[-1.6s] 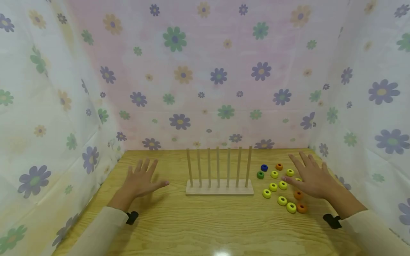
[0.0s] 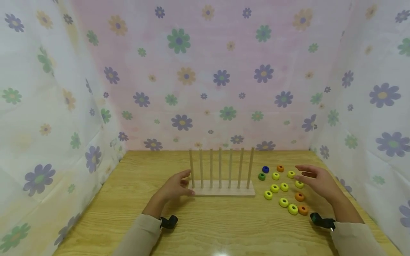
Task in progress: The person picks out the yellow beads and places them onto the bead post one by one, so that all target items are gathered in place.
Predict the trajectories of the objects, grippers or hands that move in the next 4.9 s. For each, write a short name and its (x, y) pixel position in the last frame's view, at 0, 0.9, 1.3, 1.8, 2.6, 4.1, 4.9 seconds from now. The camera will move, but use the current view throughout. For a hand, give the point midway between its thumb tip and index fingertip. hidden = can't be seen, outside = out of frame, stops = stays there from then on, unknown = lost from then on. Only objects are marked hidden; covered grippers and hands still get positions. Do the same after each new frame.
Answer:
yellow bead: (299, 184) (299, 184) (299, 183) (298, 182) (292, 172) (274, 155) (269, 148)
right hand: (300, 172) (303, 181) (304, 184) (303, 184) (296, 174) (277, 157) (274, 150)

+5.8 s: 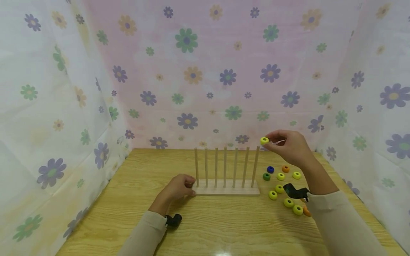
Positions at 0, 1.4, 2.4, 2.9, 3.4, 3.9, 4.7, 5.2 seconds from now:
yellow bead: (265, 141) (238, 140) (224, 142) (219, 143) (211, 144) (206, 144) (200, 147) (198, 147)
right hand: (269, 143) (242, 142) (228, 145) (222, 145) (215, 146) (210, 147) (204, 149) (202, 149)

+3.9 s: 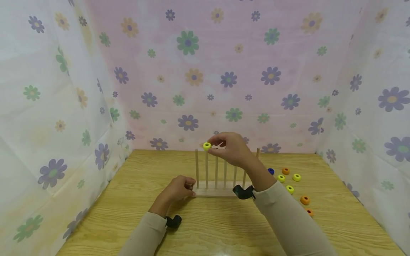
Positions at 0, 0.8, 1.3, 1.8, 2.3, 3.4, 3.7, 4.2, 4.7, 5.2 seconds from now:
yellow bead: (207, 146) (201, 148) (199, 149) (198, 148) (197, 147) (196, 149) stops
right hand: (211, 148) (205, 150) (203, 150) (202, 150) (201, 149) (200, 151) stops

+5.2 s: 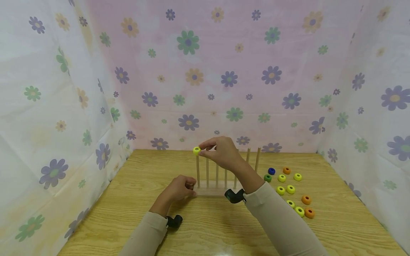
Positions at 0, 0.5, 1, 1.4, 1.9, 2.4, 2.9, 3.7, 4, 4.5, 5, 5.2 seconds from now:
yellow bead: (197, 151) (197, 151) (199, 186) stops
right hand: (202, 152) (202, 152) (202, 153) (203, 150) (212, 147) (226, 153) (245, 161) (278, 164) (287, 167) (291, 173) (293, 176) (293, 177)

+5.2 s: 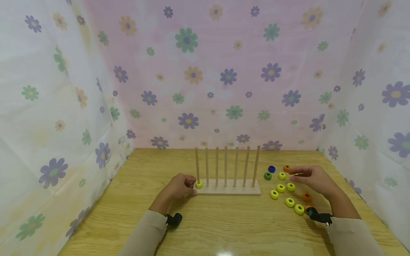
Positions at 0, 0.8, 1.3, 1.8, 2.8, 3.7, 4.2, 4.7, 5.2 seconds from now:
yellow bead: (291, 187) (291, 187) (291, 187) (290, 185) (288, 178) (283, 170) (281, 165) (275, 159) (271, 154)
right hand: (293, 175) (293, 183) (293, 187) (293, 187) (291, 178) (287, 172) (284, 165) (279, 161) (276, 156)

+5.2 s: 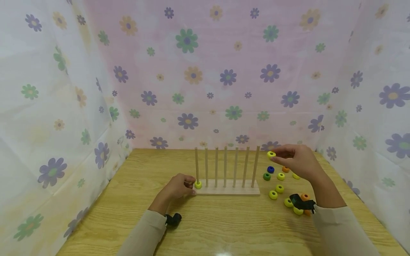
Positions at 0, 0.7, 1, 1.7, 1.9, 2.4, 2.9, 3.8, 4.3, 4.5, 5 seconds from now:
yellow bead: (271, 154) (267, 148) (266, 145) (258, 142) (255, 143) (249, 143) (244, 143) (234, 141) (226, 142) (222, 144) (217, 144)
right hand: (275, 156) (271, 149) (270, 146) (263, 142) (260, 143) (254, 144) (249, 144) (239, 142) (230, 143) (226, 145) (221, 146)

